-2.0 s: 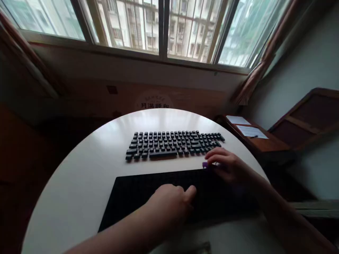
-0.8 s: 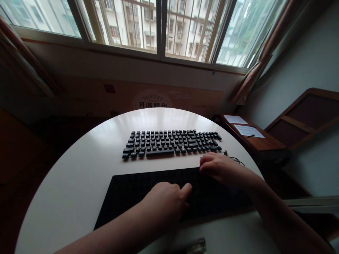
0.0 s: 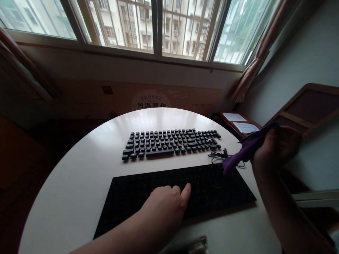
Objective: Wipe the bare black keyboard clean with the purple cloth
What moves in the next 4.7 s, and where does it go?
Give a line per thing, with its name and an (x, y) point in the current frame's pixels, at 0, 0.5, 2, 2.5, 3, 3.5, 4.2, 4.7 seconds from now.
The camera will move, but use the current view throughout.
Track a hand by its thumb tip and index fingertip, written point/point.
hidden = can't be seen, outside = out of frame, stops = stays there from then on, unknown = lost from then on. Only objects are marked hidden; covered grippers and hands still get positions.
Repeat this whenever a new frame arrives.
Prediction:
purple cloth: (248, 147) (234, 149) (172, 180) (155, 185) (154, 185) (145, 181) (139, 185) hidden
left hand: (177, 207)/(189, 186) (178, 220)/(187, 192) (114, 180)/(119, 178) (115, 187)/(122, 185) stops
right hand: (270, 130)/(273, 130) (245, 131)/(249, 130) (151, 180)/(148, 181) (150, 183)/(147, 183) (151, 184)/(146, 190) (143, 179)/(140, 182) (143, 183)/(138, 189) (139, 183)/(134, 186)

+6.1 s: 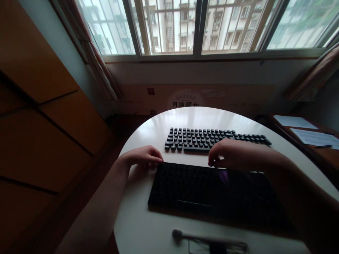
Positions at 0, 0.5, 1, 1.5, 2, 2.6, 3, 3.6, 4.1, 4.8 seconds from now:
purple cloth: (224, 174) (218, 174) (200, 171) (199, 168) (196, 169) (198, 170) (197, 172) (209, 165) (203, 169) (227, 169)
right hand: (216, 163)/(210, 167) (207, 171)/(197, 164) (204, 171)/(201, 172) (202, 167)/(203, 168) (199, 171)/(197, 171) (200, 174)/(196, 176) (200, 174)/(197, 175) (211, 162)/(207, 163) (207, 171)/(205, 174) (222, 159)/(215, 160)

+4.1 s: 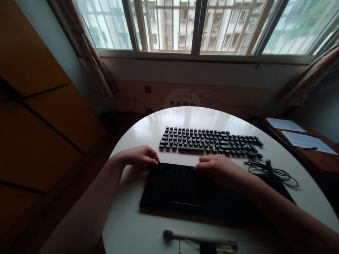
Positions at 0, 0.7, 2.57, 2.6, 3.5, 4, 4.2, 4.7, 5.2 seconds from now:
purple cloth: (197, 169) (220, 169) (258, 209) (259, 210) (209, 188) (210, 183) (211, 178) (212, 181) (209, 186)
left hand: (158, 166)/(158, 167) (158, 166)/(157, 167) (230, 186)/(230, 187) (229, 182)/(231, 181) (212, 168)/(206, 165) (208, 164)/(202, 161) (198, 154)/(192, 153) (199, 154)/(193, 151) (199, 177)/(213, 170)
right hand: (200, 171)/(198, 175) (215, 160)/(209, 160) unknown

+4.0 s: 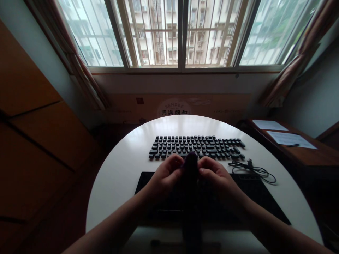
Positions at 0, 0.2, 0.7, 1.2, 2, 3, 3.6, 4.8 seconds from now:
purple cloth: (191, 187) (191, 183) (192, 185) (188, 190) (198, 198) (199, 195) (206, 191) (144, 184)
left hand: (188, 169)/(184, 168) (179, 161)/(175, 160) (178, 161)/(176, 158) (181, 183)/(191, 175) (180, 182)/(191, 181) (189, 180)/(192, 168) (141, 139)/(145, 144) (144, 181)/(145, 177)
right hand: (198, 170)/(199, 172) (207, 164)/(209, 165) (206, 162)/(209, 165) (191, 190)/(189, 162) (241, 144)/(240, 159) (199, 180)/(190, 166) (195, 173)/(196, 179) (147, 187)/(142, 191)

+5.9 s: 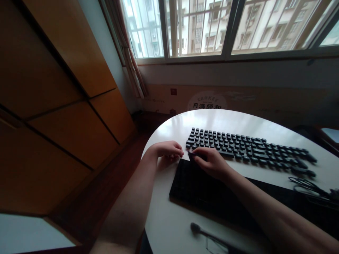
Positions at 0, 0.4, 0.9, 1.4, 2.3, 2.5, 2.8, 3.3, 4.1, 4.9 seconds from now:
purple cloth: (197, 161) (190, 167) (189, 170) (189, 169) (225, 174) (229, 180) (196, 170) (192, 167) (192, 168) (252, 190)
left hand: (185, 158)/(180, 157) (187, 164)/(183, 162) (186, 164)/(183, 162) (186, 164)/(183, 162) (187, 161)/(182, 161) (186, 163)/(183, 162) stops
right hand: (194, 157)/(190, 158) (192, 171)/(189, 172) (193, 172)/(187, 176) (194, 171)/(190, 177) (222, 165)/(217, 169) (206, 160)/(202, 161) (199, 172)/(196, 173) (200, 173)/(199, 179) (199, 172)/(198, 179) (261, 160)/(266, 162)

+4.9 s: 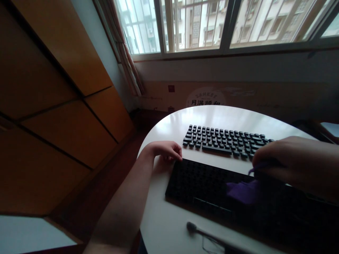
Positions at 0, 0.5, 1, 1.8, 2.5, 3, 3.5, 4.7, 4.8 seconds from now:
purple cloth: (250, 188) (240, 188) (198, 169) (201, 172) (238, 186) (245, 180) (243, 158) (259, 168) (264, 175)
left hand: (183, 163)/(180, 160) (182, 163)/(180, 161) (182, 163)/(180, 161) (183, 163)/(181, 161) (183, 162)/(181, 161) (183, 163)/(181, 160) (183, 163)/(181, 161) (238, 187)/(231, 181) (242, 193)/(231, 182)
right hand: (259, 157)/(264, 159) (221, 167)/(217, 169) (199, 172)/(196, 170) (201, 172)/(195, 172) (231, 159)/(230, 163) (259, 145)/(250, 151) (241, 166)/(239, 161) (285, 145)/(274, 147) (292, 147)/(285, 147)

